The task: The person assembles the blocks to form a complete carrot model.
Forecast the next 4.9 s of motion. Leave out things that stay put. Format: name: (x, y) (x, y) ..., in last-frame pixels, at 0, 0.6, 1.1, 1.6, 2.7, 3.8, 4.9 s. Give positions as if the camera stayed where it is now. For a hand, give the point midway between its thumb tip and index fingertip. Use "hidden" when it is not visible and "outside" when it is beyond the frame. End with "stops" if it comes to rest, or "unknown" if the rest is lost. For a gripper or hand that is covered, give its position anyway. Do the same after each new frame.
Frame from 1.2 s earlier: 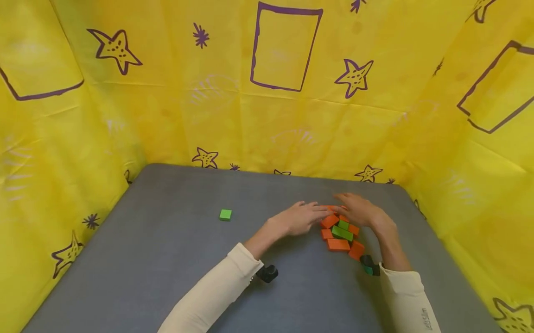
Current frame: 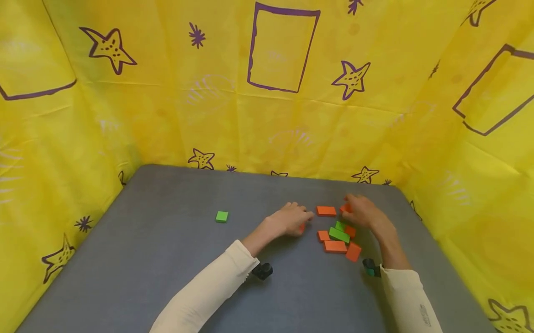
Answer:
orange rectangular block: (302, 227) (259, 231) (250, 244) (251, 244) stops
orange rectangular block: (345, 209) (307, 220) (269, 245) (262, 244) stops
orange rectangular block: (335, 246) (335, 246) (335, 246) (335, 246) (335, 246) (328, 246) (283, 242)
left hand: (304, 226) (265, 233) (254, 242) (254, 240) (255, 240) (254, 259) (254, 258)
right hand: (342, 209) (302, 225) (263, 249) (249, 247) (250, 246) (324, 263) (278, 245)

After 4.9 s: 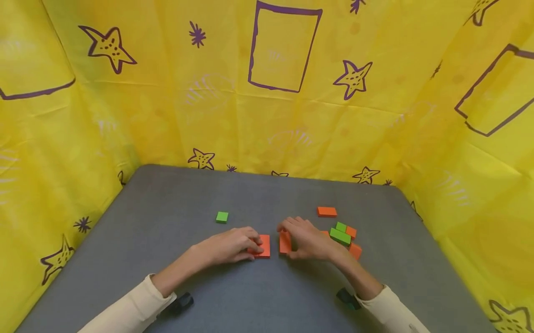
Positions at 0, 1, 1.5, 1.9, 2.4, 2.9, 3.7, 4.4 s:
orange rectangular block: (285, 243) (274, 246) stops
right hand: (279, 246) (262, 247) (260, 247) (260, 247) (260, 246) (259, 246) (261, 245) (287, 219)

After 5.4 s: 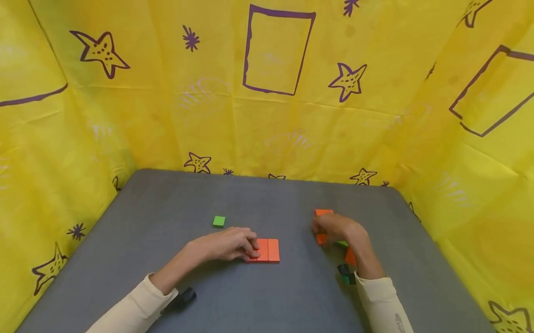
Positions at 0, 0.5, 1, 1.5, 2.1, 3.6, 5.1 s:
small orange square block: (321, 239) (314, 241) (277, 259) (258, 271) stops
right hand: (321, 245) (311, 245) (275, 263) (254, 276) (254, 273) (330, 224) (361, 243)

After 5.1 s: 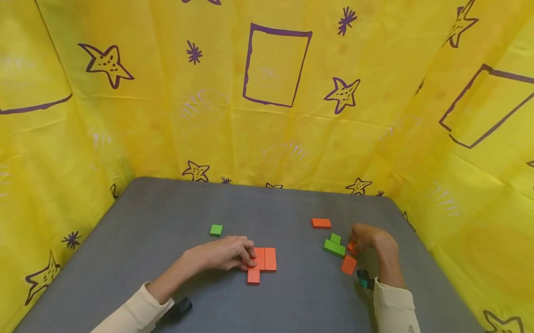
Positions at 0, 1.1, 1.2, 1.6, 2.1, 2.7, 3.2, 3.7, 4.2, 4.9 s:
small orange square block: (351, 248) (341, 239) (337, 239) (323, 240) (310, 244) (281, 263) (266, 276) stops
right hand: (357, 252) (338, 245) (335, 245) (323, 245) (310, 250) (279, 268) (264, 281) (262, 281) (266, 272) (315, 237)

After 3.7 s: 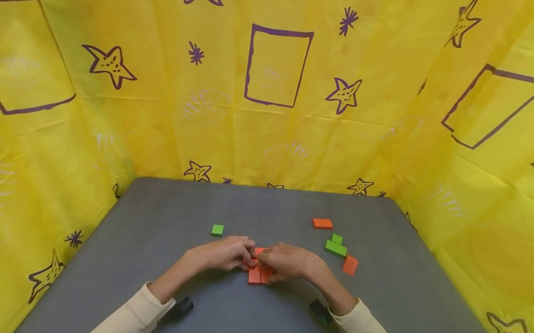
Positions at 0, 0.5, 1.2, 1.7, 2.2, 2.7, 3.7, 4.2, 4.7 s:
orange rectangular block: (323, 223) (323, 223) (317, 224) (317, 226) (317, 225) (305, 224) (260, 289) stops
right hand: (263, 281) (267, 272) (316, 238) (318, 231) (321, 231) (308, 229) (266, 292) stops

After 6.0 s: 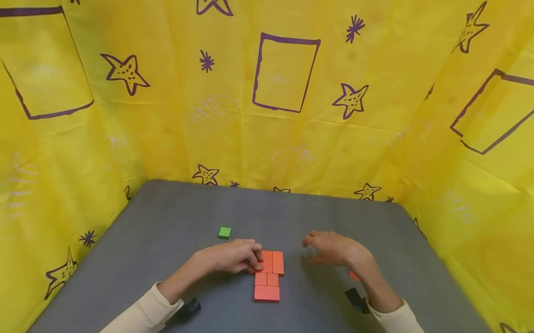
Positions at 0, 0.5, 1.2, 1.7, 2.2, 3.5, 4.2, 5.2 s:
orange triangular block: (354, 276) (354, 273) (358, 268) (358, 268) (320, 279) (267, 304) stops
right hand: (306, 261) (354, 269) (364, 279) (360, 275) (323, 287) (266, 311) (264, 312) (297, 250)

